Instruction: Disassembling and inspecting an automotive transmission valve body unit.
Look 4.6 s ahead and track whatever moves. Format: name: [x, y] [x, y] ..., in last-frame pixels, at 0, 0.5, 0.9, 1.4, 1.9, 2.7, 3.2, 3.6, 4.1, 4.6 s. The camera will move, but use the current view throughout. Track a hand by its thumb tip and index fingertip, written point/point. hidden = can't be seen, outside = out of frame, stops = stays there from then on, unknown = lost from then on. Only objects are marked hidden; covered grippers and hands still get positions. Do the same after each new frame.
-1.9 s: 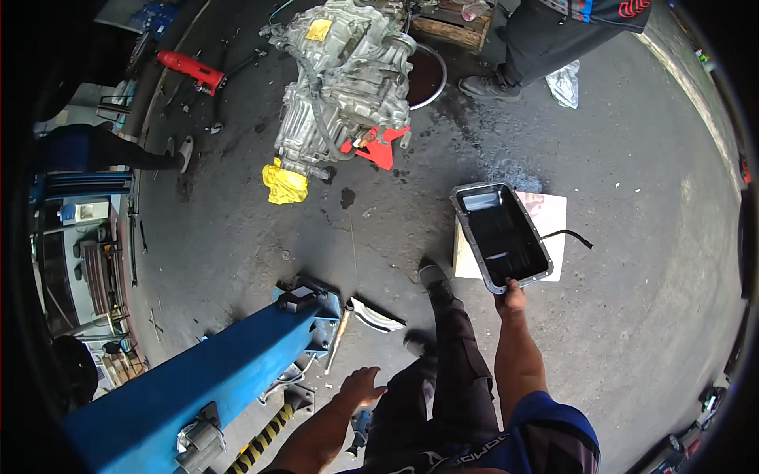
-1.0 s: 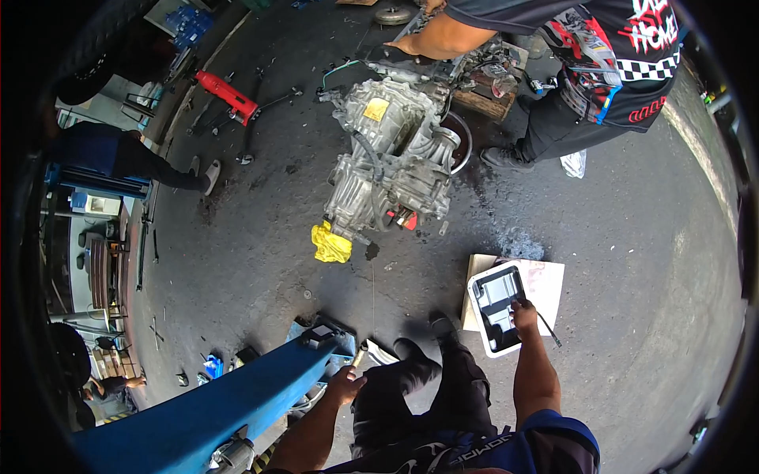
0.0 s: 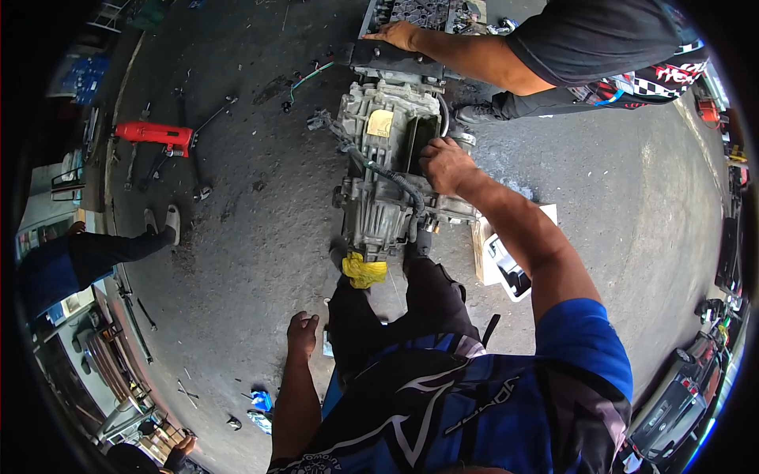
left hand: [316, 317]/[304, 312] [311, 330]/[303, 331] [322, 332]/[315, 334] [323, 333]/[317, 334] [329, 330]/[322, 329] [332, 330]/[326, 327] [333, 331]/[329, 332] [329, 328]/[326, 330] [333, 329]/[330, 333] [347, 338]/[346, 340]

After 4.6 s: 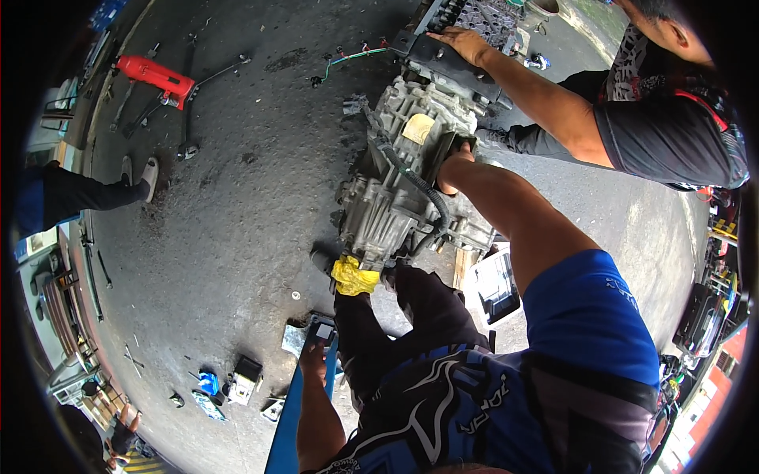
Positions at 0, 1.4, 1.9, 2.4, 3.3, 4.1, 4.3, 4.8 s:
left hand: [322, 343]/[320, 344] [462, 132]/[442, 148] [491, 144]/[464, 157] [479, 146]/[463, 141] [479, 145]/[461, 140] [473, 151]/[470, 142] [470, 153]/[460, 140] [467, 155]/[457, 144]
right hand: [445, 186]/[446, 170] [526, 278]/[527, 268] [524, 281]/[525, 272] [527, 277]/[528, 269] [522, 280]/[521, 270] [522, 280]/[523, 273] [521, 280]/[522, 273] [517, 284]/[515, 273]

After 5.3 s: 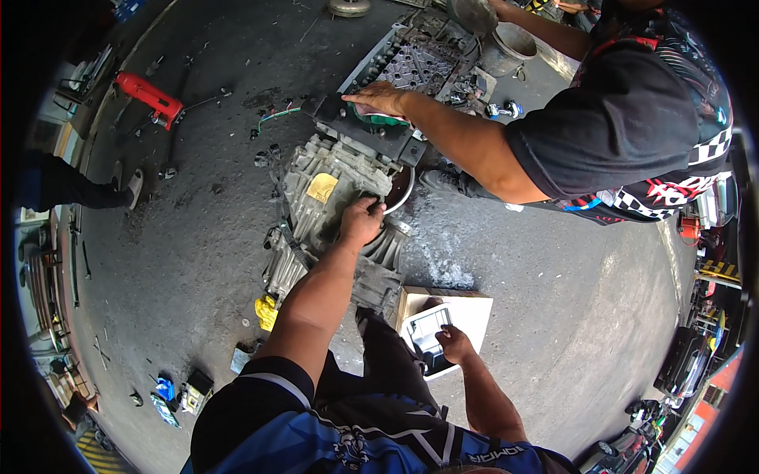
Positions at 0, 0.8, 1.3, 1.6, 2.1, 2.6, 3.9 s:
small thin metal pin: [376, 205] [373, 212] [307, 326] [243, 338] [231, 348] [177, 279] [178, 122]
left hand: [384, 206]/[375, 202] [378, 215]/[376, 217] [304, 317]/[310, 319] [242, 333]/[247, 337] [227, 352]/[228, 348] [177, 278]/[178, 284] [178, 124]/[176, 127]
right hand: [437, 339]/[441, 329] [434, 323]/[440, 310] [312, 337]/[309, 325] [246, 346]/[247, 343] [234, 351]/[241, 352] [176, 288]/[180, 285] [177, 128]/[181, 129]

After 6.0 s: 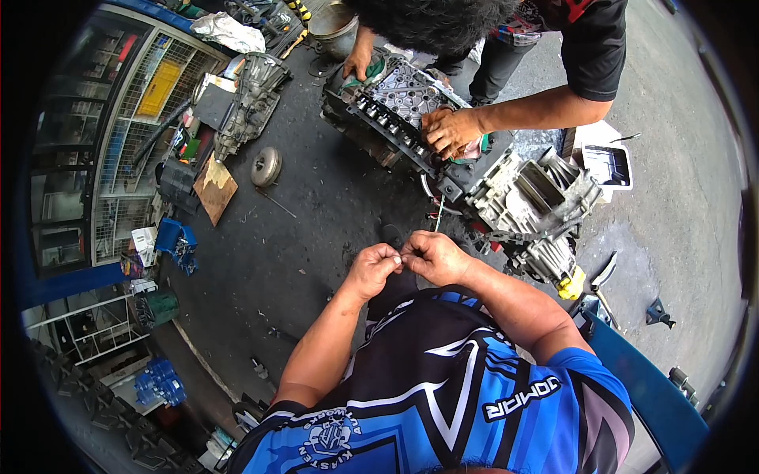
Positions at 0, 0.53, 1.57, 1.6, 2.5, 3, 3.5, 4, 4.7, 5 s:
small thin metal pin: [400, 257] [396, 248] [321, 241] [316, 241] hidden hidden hidden hidden hidden hidden
left hand: [397, 258]/[401, 262] [394, 248]/[397, 250] [345, 253]/[347, 255] [339, 254]/[341, 256] [317, 267]/[320, 269] [317, 266]/[319, 267] [320, 265]/[322, 266] [320, 261]/[323, 262] [436, 168]/[439, 156] [456, 153]/[449, 136]
right hand: [411, 259]/[411, 255] [405, 245]/[408, 245] [445, 107]/[444, 103] [443, 107]/[444, 103] [456, 132]/[458, 132] [449, 124]/[452, 123] [450, 128]/[453, 125] [446, 124]/[452, 128] [443, 124]/[448, 126] [445, 130]/[447, 131]

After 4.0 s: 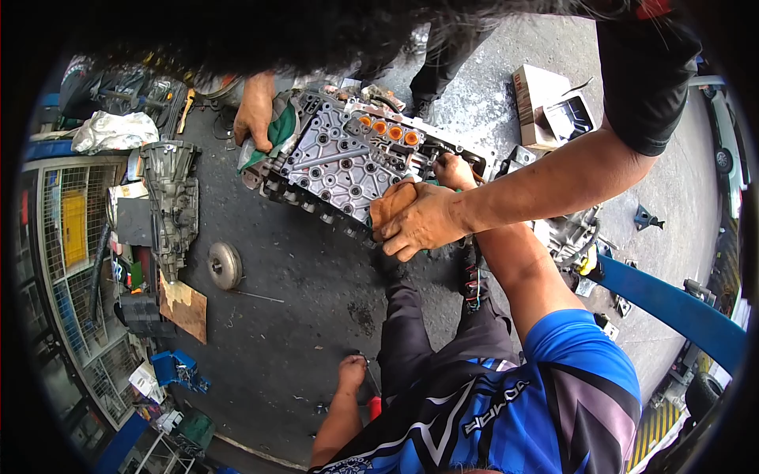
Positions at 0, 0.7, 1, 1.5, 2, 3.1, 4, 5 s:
left hand: [362, 359]/[364, 359] [459, 234]/[456, 218] [469, 205]/[454, 186] [453, 166]/[447, 155] [435, 169]/[433, 165] [435, 170]/[433, 166] [429, 169]/[424, 171] [423, 171]/[426, 173]
right hand: [433, 164]/[438, 163] [434, 168]/[438, 166] [436, 173]/[436, 170] [431, 156]/[431, 153] [450, 129]/[456, 128] [437, 134]/[441, 135] [441, 134]/[438, 135] [453, 122]/[457, 124]

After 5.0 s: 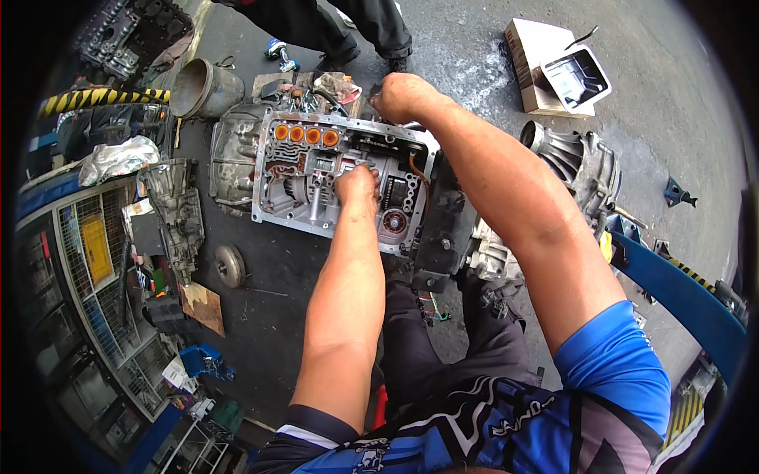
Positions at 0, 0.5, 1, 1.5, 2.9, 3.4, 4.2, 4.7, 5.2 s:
left hand: [368, 164]/[373, 165] [365, 167]/[374, 166] [366, 164]/[373, 164] [366, 163]/[373, 163] [374, 351]/[370, 350] [383, 342]/[376, 333] [388, 354]/[382, 346] [414, 363]/[410, 360] [557, 326]/[544, 320]
right hand: [382, 102]/[394, 102] [471, 109]/[483, 106] [524, 151]/[529, 146] [567, 203]/[571, 195] [562, 290]/[566, 278] [565, 345]/[569, 337] unknown

